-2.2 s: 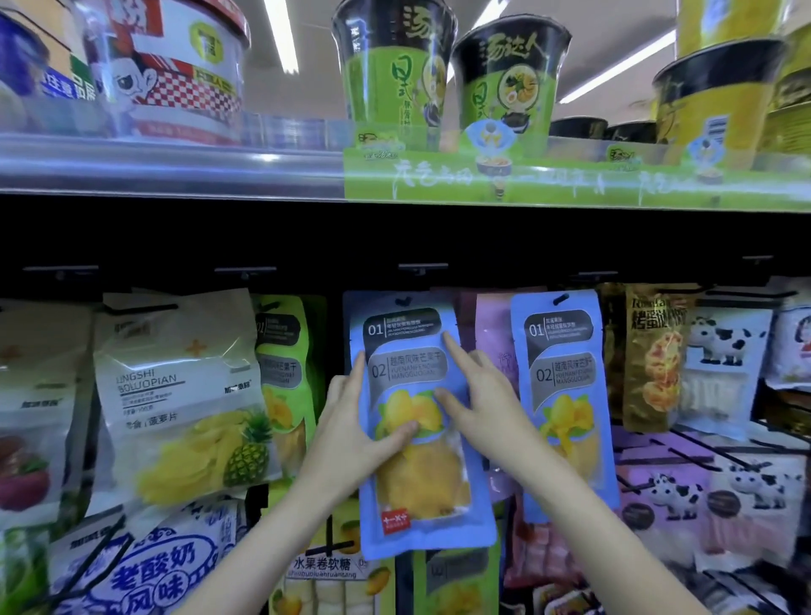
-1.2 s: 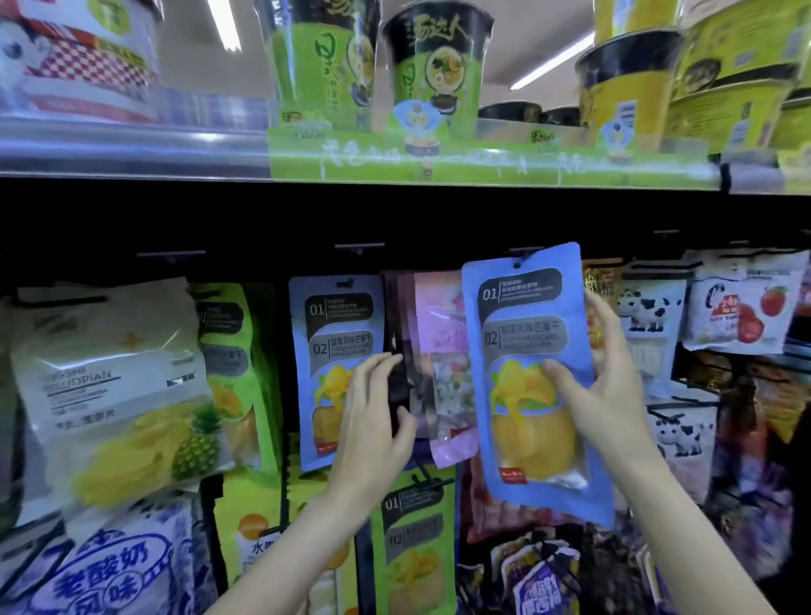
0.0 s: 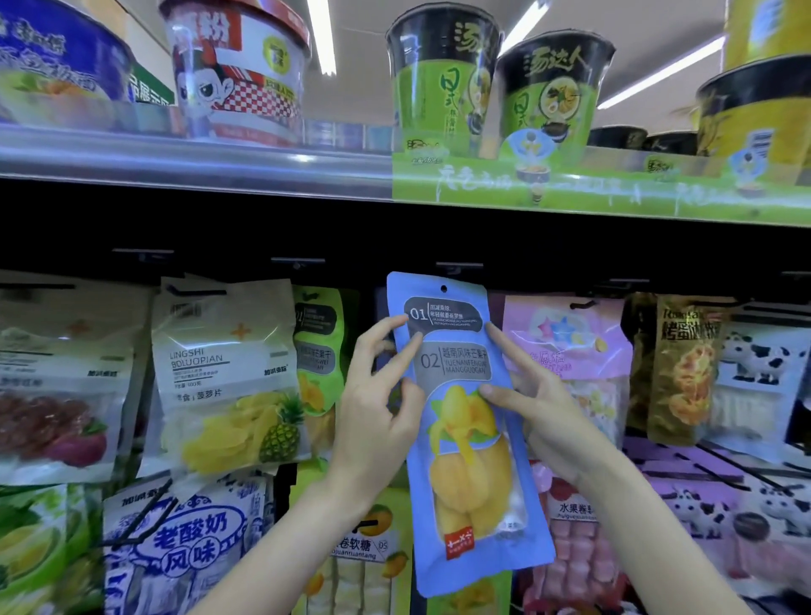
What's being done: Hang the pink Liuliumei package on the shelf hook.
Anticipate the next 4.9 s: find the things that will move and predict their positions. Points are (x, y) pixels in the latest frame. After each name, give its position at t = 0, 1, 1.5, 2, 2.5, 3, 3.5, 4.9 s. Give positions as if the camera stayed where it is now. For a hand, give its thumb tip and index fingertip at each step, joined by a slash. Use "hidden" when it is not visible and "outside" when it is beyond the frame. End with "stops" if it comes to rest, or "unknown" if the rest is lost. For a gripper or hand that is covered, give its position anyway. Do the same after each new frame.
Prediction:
blue dried mango pouch: (464, 429) (466, 428) (469, 426) (460, 417) (456, 418) (432, 415) (424, 376) (424, 376)
left hand: (410, 370)/(424, 326) (451, 332)/(455, 290) (450, 340)/(442, 295) (458, 342)/(435, 299) (462, 346)/(439, 299) (447, 359)/(438, 321) (308, 437)/(316, 395) (120, 451)/(101, 393)
right hand: (477, 393)/(479, 326) (476, 381)/(491, 310) (479, 388)/(496, 316) (475, 386)/(495, 314) (465, 388)/(491, 314) (452, 391)/(458, 320) (401, 399)/(392, 364) (296, 459)/(279, 425)

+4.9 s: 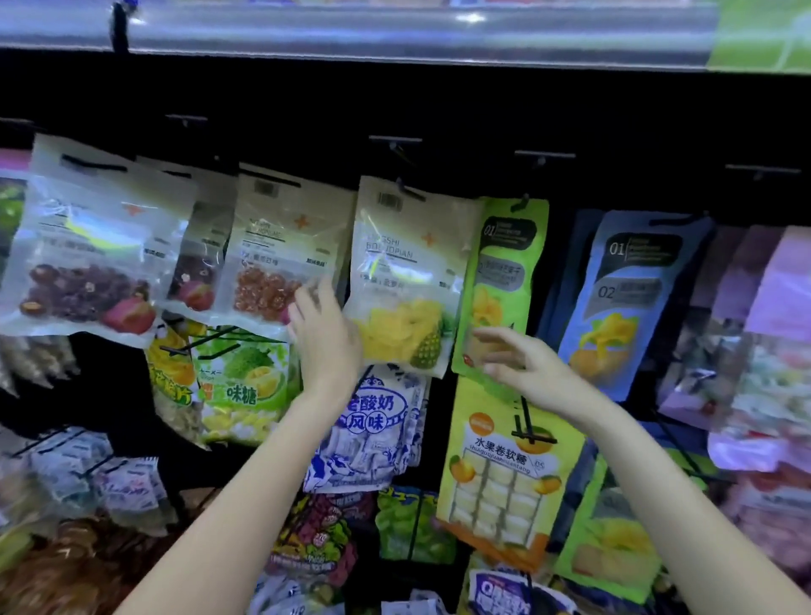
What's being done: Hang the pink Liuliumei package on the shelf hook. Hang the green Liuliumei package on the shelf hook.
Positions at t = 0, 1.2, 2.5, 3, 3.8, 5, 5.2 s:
green dried mango pouch: (623, 522) (625, 524) (512, 326) (500, 315) (498, 283) (499, 293) (499, 293)
blue fruit roll candy pack: (640, 502) (640, 502) (640, 502) (640, 502) (640, 502) (682, 524) (669, 508)
left hand: (338, 322)/(328, 272) (543, 485)/(554, 454) (513, 269)/(507, 172) (511, 254)/(513, 193) (532, 344)/(544, 296) (642, 567)/(662, 498) (605, 578)/(601, 506)
right hand: (480, 363)/(467, 329) (679, 495)/(682, 481) (567, 231)/(550, 187) (560, 215)/(541, 175) (701, 353)/(663, 318) (706, 540)/(723, 568) (716, 531)/(731, 561)

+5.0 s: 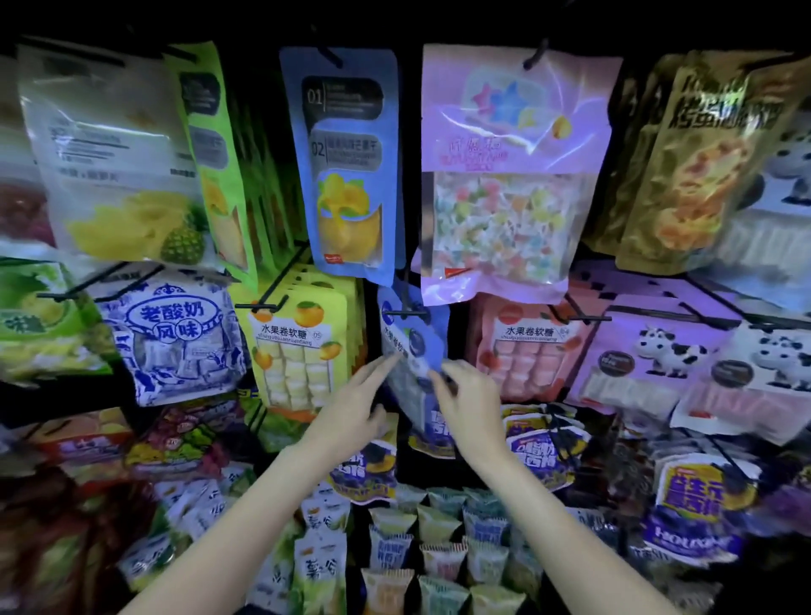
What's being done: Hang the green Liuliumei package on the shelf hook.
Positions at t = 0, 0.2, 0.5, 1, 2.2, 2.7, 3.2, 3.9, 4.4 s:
blue fruit roll candy pack: (413, 361) (411, 351) (396, 344) (407, 349) (397, 337) stops
purple zero-fat prune pouch: (545, 446) (545, 446) (545, 446) (545, 446) (532, 459) (578, 551) (470, 533) (462, 492) (461, 484)
left hand: (384, 401)/(401, 344) (358, 416)/(361, 361) (395, 416)/(385, 353) (325, 413)/(338, 368) (460, 488)/(467, 443) (456, 491)/(466, 448) (453, 496)/(454, 480) (449, 457)/(450, 454) (454, 451)/(452, 453)
right hand: (433, 370)/(440, 389) (448, 362)/(454, 383) (425, 405)/(403, 371) (437, 348)/(450, 363) (572, 448)/(564, 451) (590, 507)/(584, 507) (474, 492)/(473, 491) (472, 461)/(470, 461) (470, 453)/(468, 452)

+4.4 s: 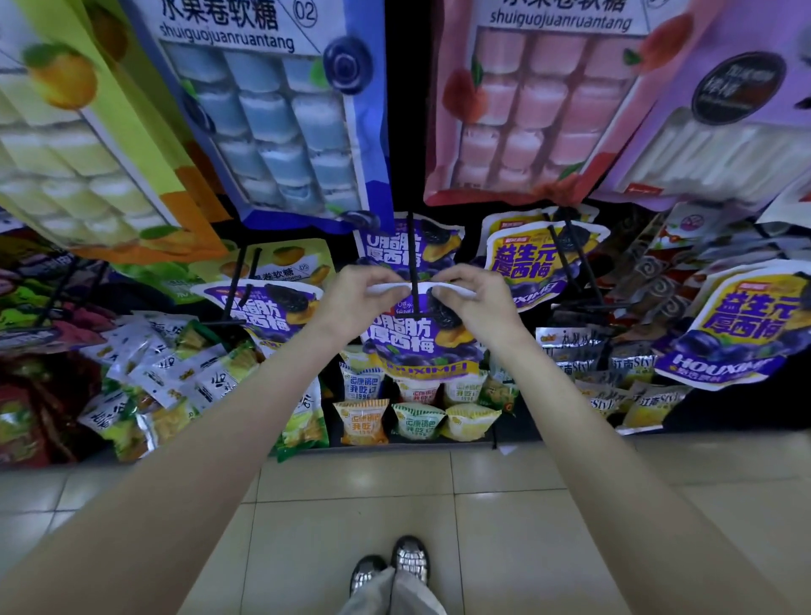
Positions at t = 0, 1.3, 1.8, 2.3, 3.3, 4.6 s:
purple zero-fat prune pouch: (422, 330) (414, 258) stops
purple zero-fat prune pouch: (264, 308) (264, 308) (249, 323) (372, 425) (420, 294) (422, 294)
yellow and purple prune pouch: (741, 326) hidden hidden hidden hidden outside
left hand: (408, 288)/(406, 290) (247, 371)/(272, 348) (214, 373)/(235, 346) (329, 369)/(337, 322) (384, 281)/(385, 256) (709, 344)/(715, 319)
right hand: (433, 289)/(429, 287) (315, 294)/(308, 268) (279, 304)/(284, 301) (400, 369)/(394, 367) (468, 270)/(463, 256) (808, 299)/outside

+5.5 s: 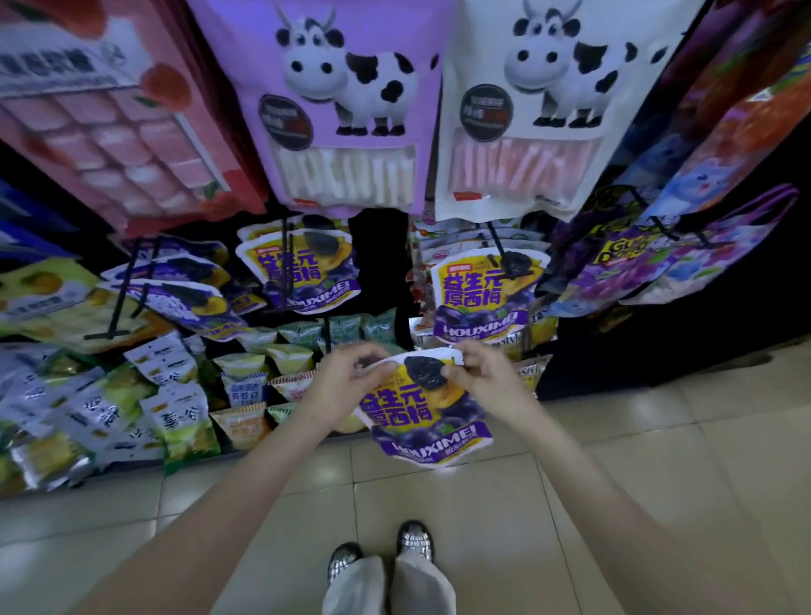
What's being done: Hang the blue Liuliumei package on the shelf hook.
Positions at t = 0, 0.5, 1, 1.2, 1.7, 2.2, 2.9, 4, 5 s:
yellow and purple prune pouch: (421, 408) (311, 321) (278, 283) stops
yellow and purple prune pouch: (485, 294) (485, 294) (485, 294) (485, 294) (456, 332) (345, 362) (315, 336) (211, 333) (211, 333)
yellow fruit roll candy pack: (63, 304) (63, 304) (63, 304) (63, 304) (63, 304) (63, 304) (63, 304) (39, 316) outside
left hand: (394, 364)/(392, 370) (285, 291)/(285, 293) (258, 259)/(268, 246) (326, 277)/(343, 268) (374, 313)/(385, 290) (311, 340)/(312, 347) (286, 293)/(289, 293) outside outside
right hand: (438, 369)/(444, 365) (335, 284)/(340, 285) (400, 296)/(396, 280) (502, 310)/(529, 284) (490, 343)/(494, 342) (343, 323)/(345, 315) (329, 293)/(330, 284) (0, 339)/outside outside

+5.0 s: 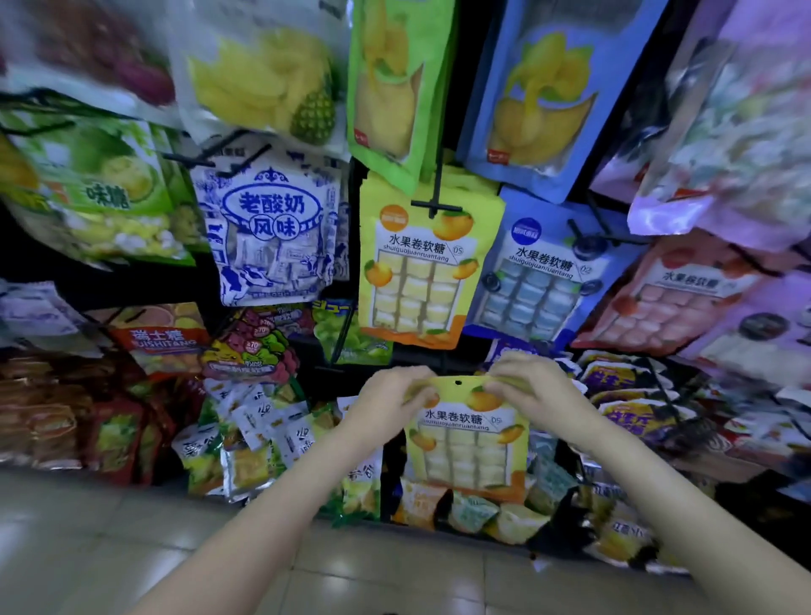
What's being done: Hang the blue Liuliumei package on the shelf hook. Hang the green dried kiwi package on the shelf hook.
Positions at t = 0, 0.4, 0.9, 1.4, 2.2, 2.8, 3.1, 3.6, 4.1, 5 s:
yellow fruit roll candy pack: (466, 437) (435, 342) (421, 288) (425, 285) (425, 281) (430, 278) (424, 280) (424, 280) (424, 280) hidden
pink bag of colorful candy: (735, 114) (735, 114) (735, 114) (735, 114) (735, 114) (805, 81) (801, 74) (808, 81) hidden hidden
left hand: (434, 384)/(441, 387) (382, 241)/(376, 206) (412, 209)/(420, 190) (422, 218)/(427, 212) (398, 227)/(417, 202) (425, 212)/(441, 184) (457, 228)/(472, 199) (472, 226)/(478, 192) (25, 245)/outside outside
right hand: (482, 382)/(478, 389) (466, 273)/(462, 267) (455, 202)/(451, 206) (458, 212)/(455, 214) (599, 197)/(594, 157) (787, 184)/(790, 104) (749, 214)/(739, 119) (705, 203)/(715, 163) (163, 112)/(140, 70) outside

